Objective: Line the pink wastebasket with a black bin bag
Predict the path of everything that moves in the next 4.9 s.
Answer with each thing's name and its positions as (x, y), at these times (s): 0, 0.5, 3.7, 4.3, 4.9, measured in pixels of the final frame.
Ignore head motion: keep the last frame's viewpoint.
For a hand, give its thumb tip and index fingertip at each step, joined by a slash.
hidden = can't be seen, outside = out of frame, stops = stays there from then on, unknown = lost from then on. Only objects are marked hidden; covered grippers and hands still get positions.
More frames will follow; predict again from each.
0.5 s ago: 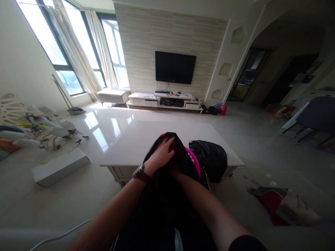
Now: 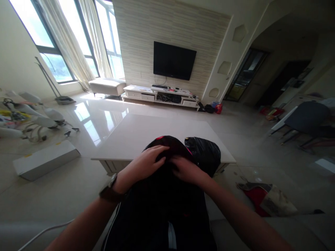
pink plastic wastebasket: (169, 167) (173, 172) (174, 173) (182, 176) (169, 175)
black bin bag: (166, 171) (173, 173) (174, 171) (188, 175) (188, 183)
left hand: (166, 156)/(171, 147) (152, 155)/(158, 146) (147, 180)/(137, 172) (143, 194)/(143, 188) (140, 209)/(142, 198)
right hand: (171, 169)/(167, 162) (192, 156)/(190, 147) (198, 186)/(205, 173) (215, 194)/(218, 183) (214, 194)/(214, 183)

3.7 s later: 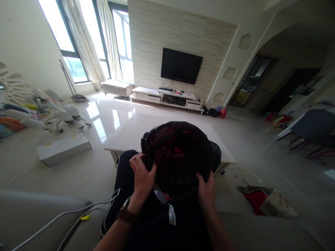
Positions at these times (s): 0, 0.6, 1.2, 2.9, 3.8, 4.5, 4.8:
pink plastic wastebasket: (177, 159) (184, 159) (173, 157) (166, 150) (178, 156) (176, 154) (167, 151)
black bin bag: (177, 158) (189, 159) (188, 163) (166, 151) (174, 156) (175, 154) (165, 151)
left hand: (155, 162)/(147, 155) (153, 168)/(153, 165) (153, 171)/(154, 167) (145, 168)/(138, 162) unknown
right hand: (197, 172)/(203, 163) (210, 175)/(213, 170) (210, 176)/(211, 170) (204, 181)/(202, 175) (206, 178)/(199, 172) (189, 186)/(197, 173) (197, 195)/(198, 186)

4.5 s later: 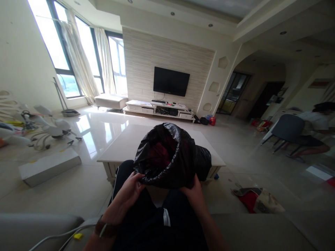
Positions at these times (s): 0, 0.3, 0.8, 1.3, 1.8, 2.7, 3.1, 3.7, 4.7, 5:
pink plastic wastebasket: (166, 156) (158, 154) (168, 176) (168, 174) (171, 167) (151, 172) (160, 173) (167, 166) (173, 160) (163, 161)
black bin bag: (165, 156) (157, 154) (169, 167) (175, 165) (174, 167) (164, 162) (173, 164) (173, 162) (176, 159) (163, 161)
left hand: (145, 176)/(142, 170) (143, 173)/(137, 168) (151, 169)/(148, 169) (149, 172)/(150, 170) (140, 166)/(140, 154) (156, 174)/(167, 169) (153, 169)/(144, 160) (145, 168)/(148, 165) (138, 165)/(139, 159) (146, 177)/(142, 165)
right hand: (179, 183)/(185, 172) (182, 185)/(182, 176) (183, 174)/(181, 177) (200, 173)/(200, 177) (197, 181)/(194, 185) (168, 179)/(167, 176) (179, 178)/(181, 183) (191, 180)/(193, 185) (185, 186)/(181, 190) (173, 190)/(166, 189)

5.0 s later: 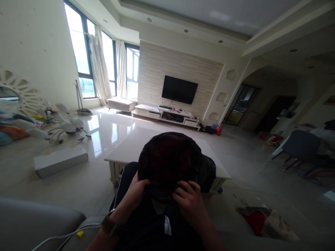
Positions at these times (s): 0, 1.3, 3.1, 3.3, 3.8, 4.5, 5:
pink plastic wastebasket: (170, 166) (183, 173) (169, 174) (168, 171) (170, 170) (176, 179) (176, 181)
black bin bag: (170, 166) (180, 187) (169, 176) (168, 173) (171, 171) (176, 179) (176, 181)
right hand: (178, 196)/(171, 194) (206, 171)/(206, 170) (213, 177)/(206, 174) (207, 184)/(204, 178) (204, 175)/(202, 174) (168, 180)/(175, 164) (168, 175)/(171, 163)

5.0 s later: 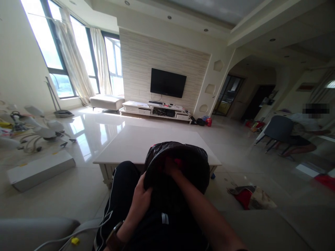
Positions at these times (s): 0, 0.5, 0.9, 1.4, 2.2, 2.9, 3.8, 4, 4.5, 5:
pink plastic wastebasket: (170, 174) (161, 165) (168, 164) (171, 170) (167, 176) (170, 171) (159, 180) (158, 177) (157, 170) (153, 161)
black bin bag: (170, 174) (161, 167) (168, 166) (173, 173) (169, 178) (170, 174) (155, 180) (155, 177) (154, 170) (150, 162)
left hand: (152, 186)/(153, 171) (143, 182)/(141, 172) (153, 182)/(138, 163) (139, 174)/(140, 160) (131, 175)/(137, 158) (147, 183)/(143, 169) (125, 189)/(121, 182) (129, 188)/(124, 180) (132, 193)/(133, 188) (139, 185)/(131, 176)
right hand: (162, 169)/(164, 158) (188, 168)/(196, 162) (191, 174)/(192, 168) (195, 174)/(196, 167) (195, 176)/(195, 167) (196, 174)/(196, 169) (199, 177)/(196, 161) (207, 176)/(202, 163) (184, 181)/(186, 165) (180, 182)/(179, 177)

